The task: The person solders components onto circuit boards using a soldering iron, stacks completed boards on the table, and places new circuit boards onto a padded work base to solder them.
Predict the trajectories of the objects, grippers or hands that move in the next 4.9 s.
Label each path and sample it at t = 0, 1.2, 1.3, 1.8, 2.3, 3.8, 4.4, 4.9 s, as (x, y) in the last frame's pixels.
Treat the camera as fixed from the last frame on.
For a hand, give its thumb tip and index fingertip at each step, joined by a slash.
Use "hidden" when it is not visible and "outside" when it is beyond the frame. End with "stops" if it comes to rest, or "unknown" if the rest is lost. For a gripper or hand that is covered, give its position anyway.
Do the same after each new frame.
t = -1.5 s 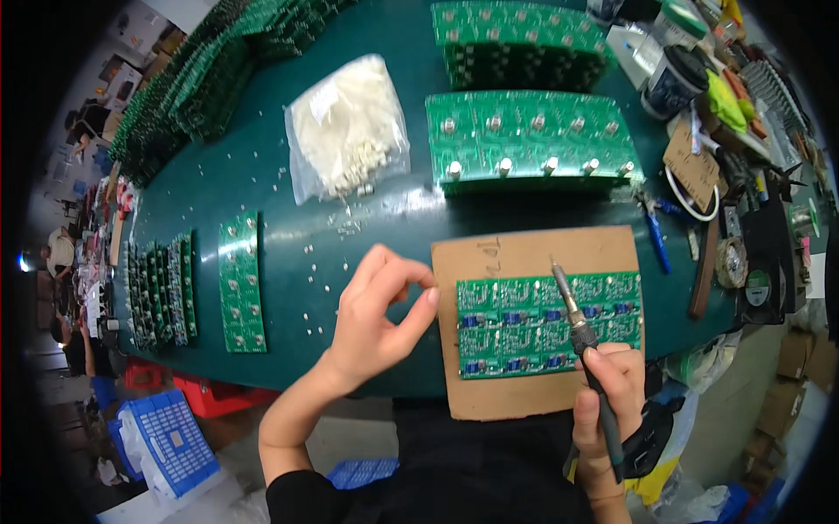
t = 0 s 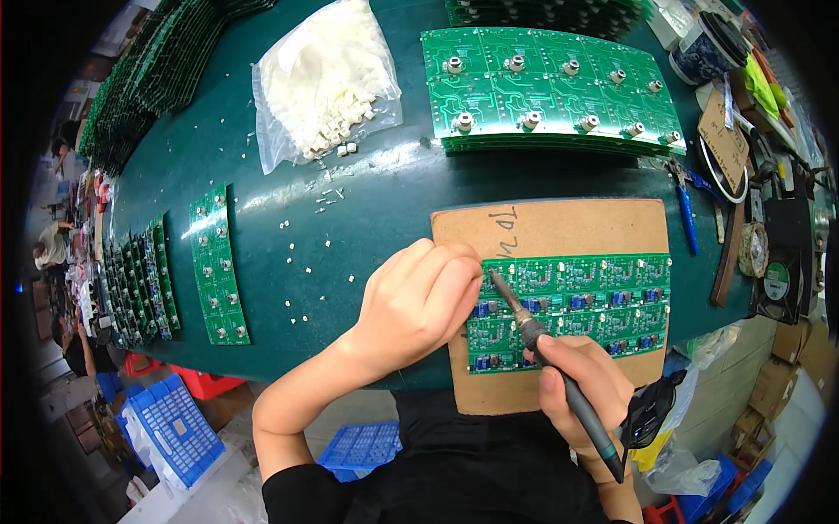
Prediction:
soldering iron: (548, 354) (592, 354) (592, 354) (635, 353) (635, 353) (670, 343) (695, 346) (687, 338)
left hand: (467, 276)/(469, 273) (509, 277)/(526, 266) (511, 277)/(524, 266) (553, 277)/(563, 264) (552, 272)/(565, 260) (589, 268)/(605, 259) (608, 274)/(621, 261) (626, 262)/(638, 252)
right hand: (540, 366)/(546, 338) (585, 359)/(590, 333) (583, 360)/(591, 333) (632, 357)/(635, 330) (625, 355)/(632, 332) (663, 345)/(669, 325) (692, 349)/(693, 330) (682, 337)/(685, 320)

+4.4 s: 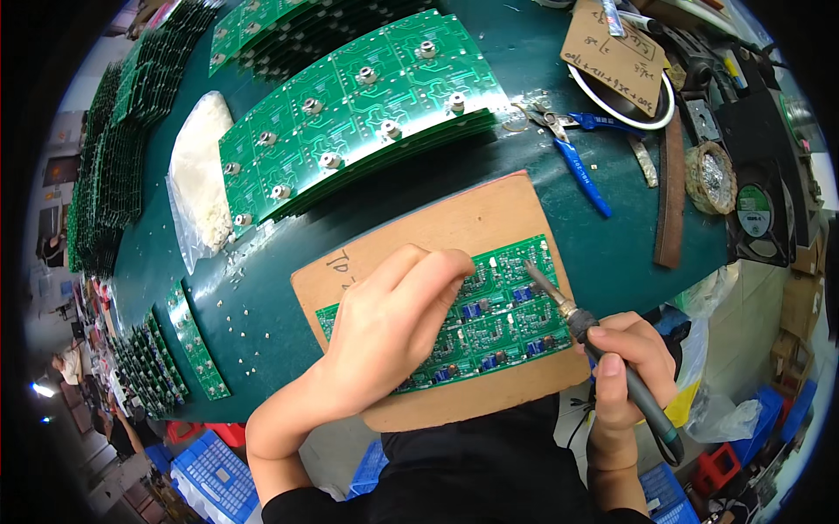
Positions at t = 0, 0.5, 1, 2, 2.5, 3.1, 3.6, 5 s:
soldering iron: (602, 348) (586, 340) (617, 330) (415, 431) (409, 434) (429, 435) (454, 427) (414, 434)
left hand: (451, 289)/(458, 272) (495, 260)/(497, 248) (497, 260)/(500, 253) (344, 361)/(339, 361) (348, 358)/(342, 359) (349, 362)/(348, 358) (379, 353)/(374, 352) (346, 366)/(340, 364)
right hand: (598, 352)/(597, 328) (580, 339)/(576, 319) (616, 327)/(613, 305) (419, 433)/(405, 421) (411, 435)/(392, 421) (432, 438)/(418, 426) (453, 427)/(446, 412) (415, 432)/(403, 421)

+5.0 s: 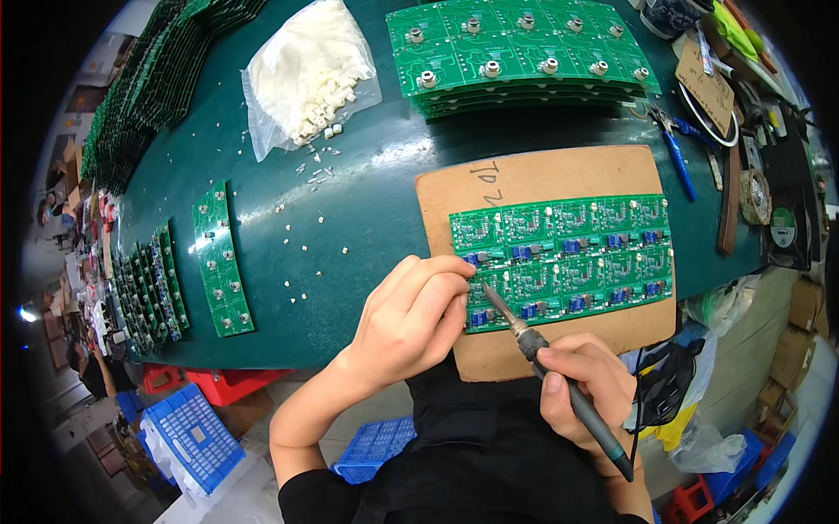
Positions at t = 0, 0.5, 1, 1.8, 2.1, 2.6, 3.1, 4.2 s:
soldering iron: (551, 367) (636, 367) (630, 347) (654, 340) (662, 321) (668, 305) (690, 329) (673, 332)
left hand: (455, 295)/(459, 286) (487, 289)/(492, 273) (545, 274)/(559, 267) (546, 279)/(564, 269) (545, 279)/(564, 269) (548, 277)/(562, 271) (572, 283)/(586, 267) (590, 264)/(607, 259)
right hand: (544, 369)/(547, 348) (641, 378)/(642, 359) (625, 351)/(628, 331) (650, 347)/(653, 328) (660, 326)/(656, 311) (661, 317)/(655, 301) (693, 336)/(689, 322) (663, 337)/(668, 318)

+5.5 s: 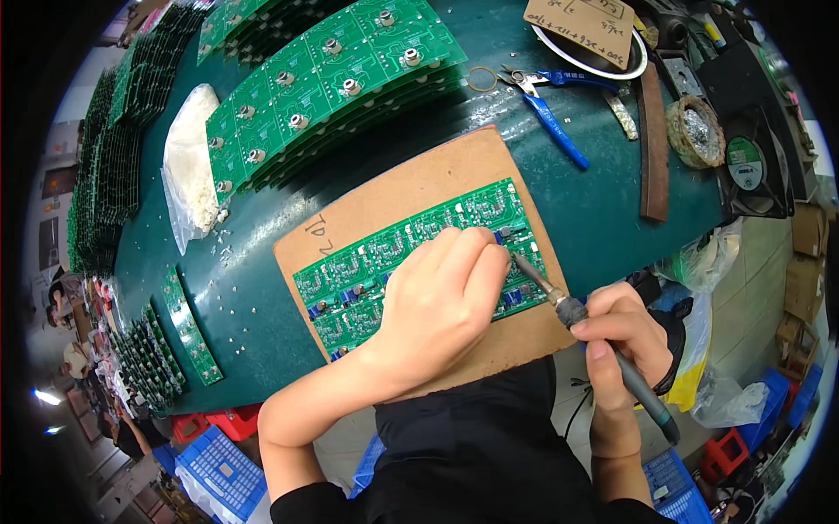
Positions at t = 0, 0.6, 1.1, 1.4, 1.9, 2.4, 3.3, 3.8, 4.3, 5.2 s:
soldering iron: (593, 335) (694, 265) (628, 290) (604, 327) (496, 420) (474, 406) (655, 315) (596, 298) (556, 286) (681, 250)
green circuit board panel: (422, 272) (422, 272) (429, 278) (388, 317) (355, 341) (354, 330) (181, 325) (202, 306) (188, 329) (188, 329)
cardboard and red foam pad: (422, 265) (422, 265) (422, 265) (422, 265) (422, 265) (422, 265) (422, 265) (414, 266) (418, 254) (474, 289)
left hand: (491, 269)/(496, 262) (479, 279)/(483, 275) (302, 307)/(288, 294) (276, 306)/(254, 289) (271, 305)/(257, 287) (278, 300)/(264, 281) (165, 346)/(166, 333) (188, 328)/(185, 323) (111, 319)/(122, 287) (234, 141)/(240, 155)
right hand: (589, 339)/(586, 324) (673, 237)/(678, 215) (574, 293)/(601, 255) (517, 355)/(526, 354) (405, 410)/(396, 438) (395, 402)/(382, 428) (611, 277)/(623, 250) (577, 263)/(579, 229) (540, 319)/(519, 304) (636, 278)/(669, 268)

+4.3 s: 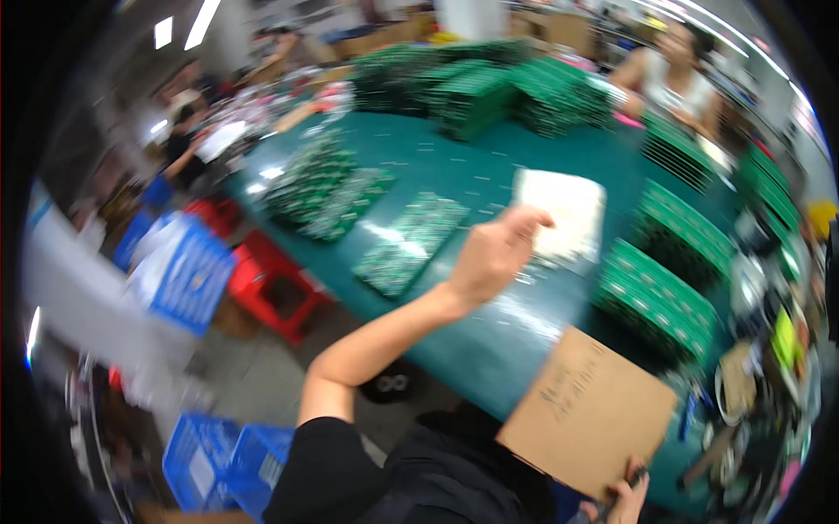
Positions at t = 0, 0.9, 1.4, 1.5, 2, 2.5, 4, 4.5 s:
soldering iron: (629, 485) (692, 501) (732, 522) (741, 495) (717, 463) (703, 471) (688, 443) (590, 445)
green circuit board panel: (658, 299) (664, 304) (667, 329) (663, 322) hidden hidden (590, 427) (600, 433)
cardboard and red foam pad: (587, 413) (610, 453) (646, 444) (638, 433) (625, 411) (618, 409) (597, 422) (597, 422)
left hand: (538, 214)/(547, 218) (619, 268)/(607, 273) (610, 298)/(605, 297) (599, 319)/(599, 316) (561, 374)/(567, 363) (548, 363)/(557, 352) (546, 360)/(571, 356) (569, 363)/(575, 356)
right hand: (594, 498)/(614, 478) (670, 500)/(679, 508) (716, 498)/(730, 510) (725, 473)/(742, 480) (706, 437)/(719, 441) (691, 447)/(704, 451) (663, 466)/(669, 458) (581, 451)/(596, 434)

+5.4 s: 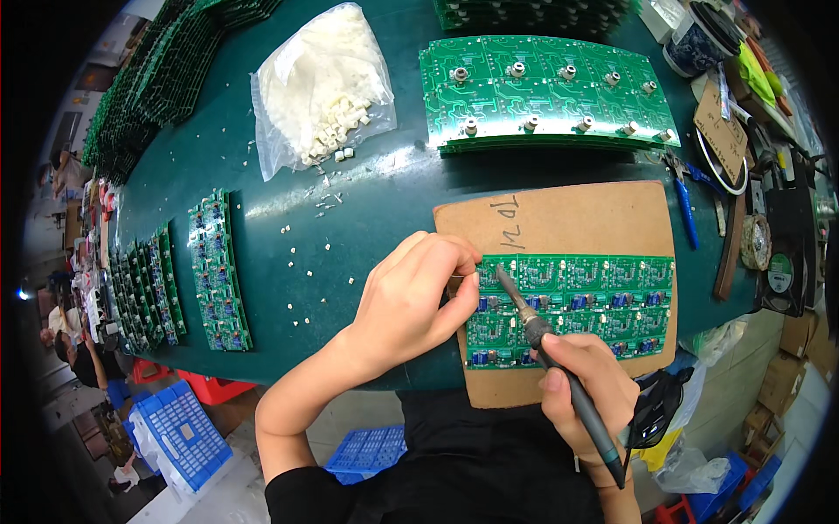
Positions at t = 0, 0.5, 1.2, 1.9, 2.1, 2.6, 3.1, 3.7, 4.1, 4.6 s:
soldering iron: (553, 360) (602, 364) (594, 359) (638, 360) (629, 352) (633, 352) (668, 356) (668, 347) (668, 344) (696, 351)
left hand: (466, 276)/(461, 271) (476, 279)/(482, 269) (512, 275)/(520, 266) (548, 279)/(556, 264) (556, 274)/(563, 263) (557, 272)/(571, 264) (574, 284)/(586, 273) (591, 270)/(606, 260) (597, 269)/(613, 262) (615, 277)/(629, 263)
right hand: (543, 370)/(548, 335) (594, 373)/(601, 345) (583, 363)/(591, 334) (633, 365)/(638, 341) (621, 357)/(627, 330) (624, 356)/(631, 329) (666, 360)/(669, 341) (658, 352)/(665, 327) (660, 349)/(665, 325) (695, 355)/(694, 337)

